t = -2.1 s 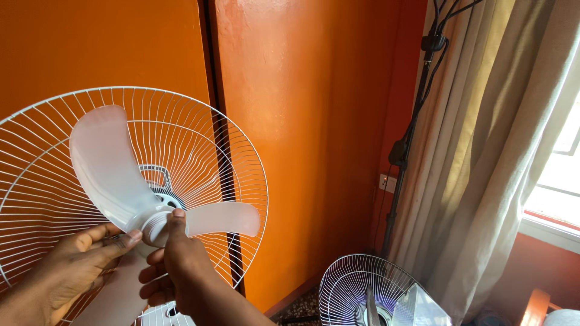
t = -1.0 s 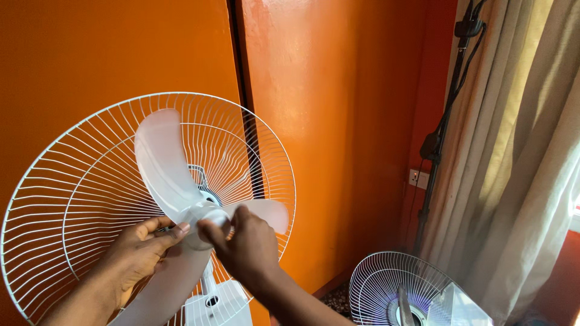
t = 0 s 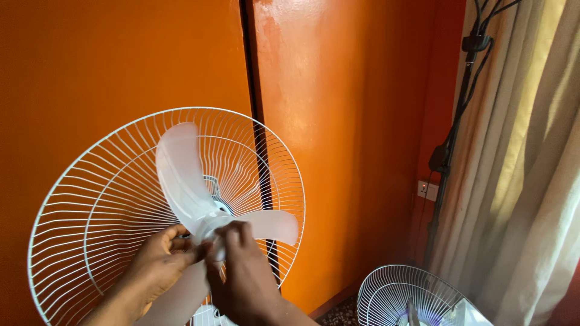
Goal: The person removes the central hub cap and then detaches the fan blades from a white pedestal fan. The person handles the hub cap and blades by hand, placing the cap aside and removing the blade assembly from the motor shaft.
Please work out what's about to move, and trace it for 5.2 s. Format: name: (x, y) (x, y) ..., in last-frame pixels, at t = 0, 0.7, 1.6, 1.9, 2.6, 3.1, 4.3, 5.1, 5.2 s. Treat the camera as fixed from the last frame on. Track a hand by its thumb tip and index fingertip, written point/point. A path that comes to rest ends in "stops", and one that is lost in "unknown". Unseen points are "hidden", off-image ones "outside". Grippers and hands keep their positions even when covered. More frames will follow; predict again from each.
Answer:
white round hub cap: (217, 245) (223, 233) (224, 245) (221, 249) (221, 236) (242, 243) (256, 237) (277, 243) (279, 250)
left hand: (210, 244)/(203, 236) (197, 230)/(192, 243) (211, 244)/(189, 240) (214, 239)/(192, 237) (193, 226)/(194, 236) (206, 228)/(208, 239) (256, 235)/(252, 226) (259, 229)/(267, 228) (267, 240)/(273, 231)
right hand: (210, 259)/(220, 234) (211, 228)/(236, 248) (227, 253)/(234, 230) (217, 270)/(220, 239) (222, 221)/(214, 254) (253, 236)/(240, 263) (280, 257)/(263, 225) (297, 248)/(286, 230) (291, 251)/(285, 235)

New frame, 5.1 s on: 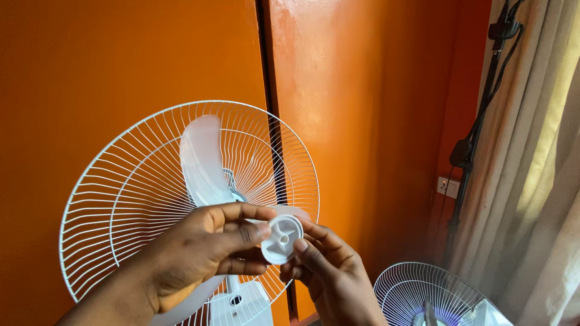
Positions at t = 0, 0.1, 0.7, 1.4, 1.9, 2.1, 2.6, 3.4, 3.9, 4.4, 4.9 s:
white round hub cap: (283, 239) (283, 246) (256, 250) (337, 256) (390, 266) (418, 288) (410, 311) outside outside outside outside
left hand: (264, 224)/(273, 223) (272, 236)/(279, 226) (260, 224)/(275, 244) (364, 248)/(366, 255) (430, 253)/(430, 253) (450, 269)/(446, 270) (436, 289)/(432, 288) (400, 284)/(402, 292) (411, 288)/(415, 296) (396, 265)/(407, 277) (347, 237)/(367, 253)
right hand: (304, 245)/(293, 226) (297, 247)/(292, 231) (299, 270)/(293, 249) (434, 259)/(410, 269) (469, 280)/(462, 253) (476, 283)/(468, 257) (463, 297)/(454, 277) outside/(417, 321) outside/(430, 319) (429, 321)/(432, 317) (391, 268)/(381, 277)

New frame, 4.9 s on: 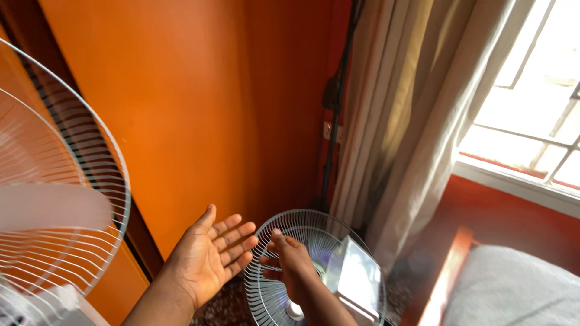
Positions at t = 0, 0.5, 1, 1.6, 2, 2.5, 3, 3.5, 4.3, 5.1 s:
translucent three-blade fan rotor: (23, 208) (23, 208) (23, 208) (59, 225) (112, 220) (67, 230) (45, 227) (60, 215) (60, 211) (78, 208)
left hand: (207, 206)/(238, 220) (51, 151)/(128, 197) outside outside/(7, 225) outside outside outside outside outside outside
right hand: (277, 230)/(273, 239) (177, 200)/(131, 218) (143, 231)/(136, 233) (102, 259)/(126, 191) (141, 287)/(159, 247) (120, 279)/(133, 256) (58, 253)/(25, 231) (76, 238)/(77, 225) (58, 238)/(56, 225) (82, 215)/(122, 214)

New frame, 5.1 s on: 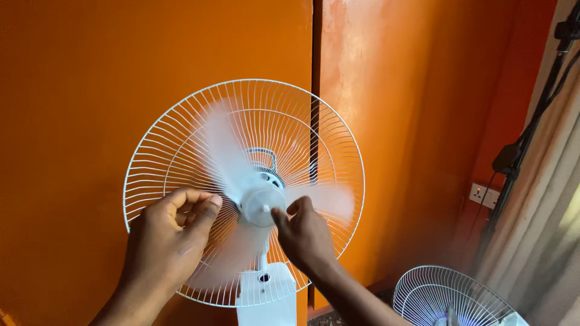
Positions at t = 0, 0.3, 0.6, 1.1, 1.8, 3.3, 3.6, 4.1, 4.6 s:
left hand: (220, 200)/(214, 209) (218, 202)/(214, 209) (217, 201)/(214, 207) (222, 203)/(217, 212) (228, 209)/(223, 216) (236, 233)/(220, 210) (236, 228)/(222, 207) (212, 202)/(167, 157) (218, 207)/(178, 168)
right hand: (275, 211)/(293, 216) (272, 221)/(274, 209) (280, 224)/(283, 218) (274, 214)/(262, 232) (273, 232)/(239, 207) (265, 230)/(261, 182) (268, 181)/(228, 152) (291, 233)/(290, 208) (271, 245)/(281, 217)

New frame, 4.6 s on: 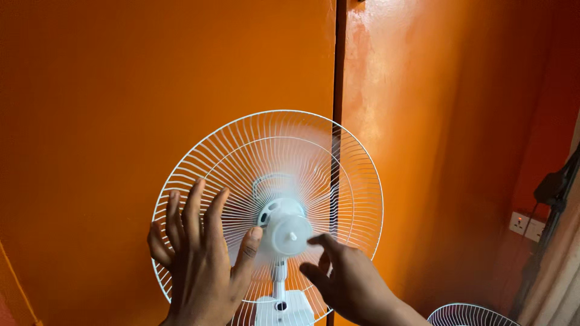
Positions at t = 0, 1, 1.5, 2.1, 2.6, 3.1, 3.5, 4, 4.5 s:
left hand: (254, 230)/(218, 192) (249, 230)/(210, 193) (250, 230)/(210, 194) (246, 230)/(210, 193) (246, 231)/(209, 194) (249, 243)/(239, 253) (250, 238)/(241, 232) (246, 212)/(228, 194) (247, 221)/(218, 183)
right hand: (300, 268)/(309, 240) (296, 271)/(302, 226) (298, 276)/(304, 229) (295, 276)/(300, 229) (297, 276)/(302, 226) (299, 274)/(301, 224) (323, 227)/(300, 176) (335, 209)/(321, 168) (315, 274)/(314, 229)

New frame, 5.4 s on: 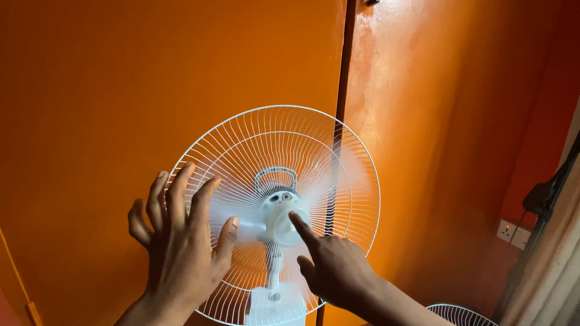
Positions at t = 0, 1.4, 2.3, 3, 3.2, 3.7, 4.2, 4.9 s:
left hand: (234, 221)/(212, 180) (232, 224)/(208, 185) (239, 220)/(210, 188) (228, 215)/(230, 212) (221, 224)/(223, 221) (219, 234)/(223, 231) (219, 235)/(225, 236) (215, 227)/(222, 224)
right hand: (301, 263)/(296, 211) (303, 274)/(302, 228) (305, 245)/(311, 222) (347, 213)/(341, 216) (342, 206)/(338, 210) (340, 196)/(334, 202) (344, 198)/(336, 203) (344, 204)/(354, 206)

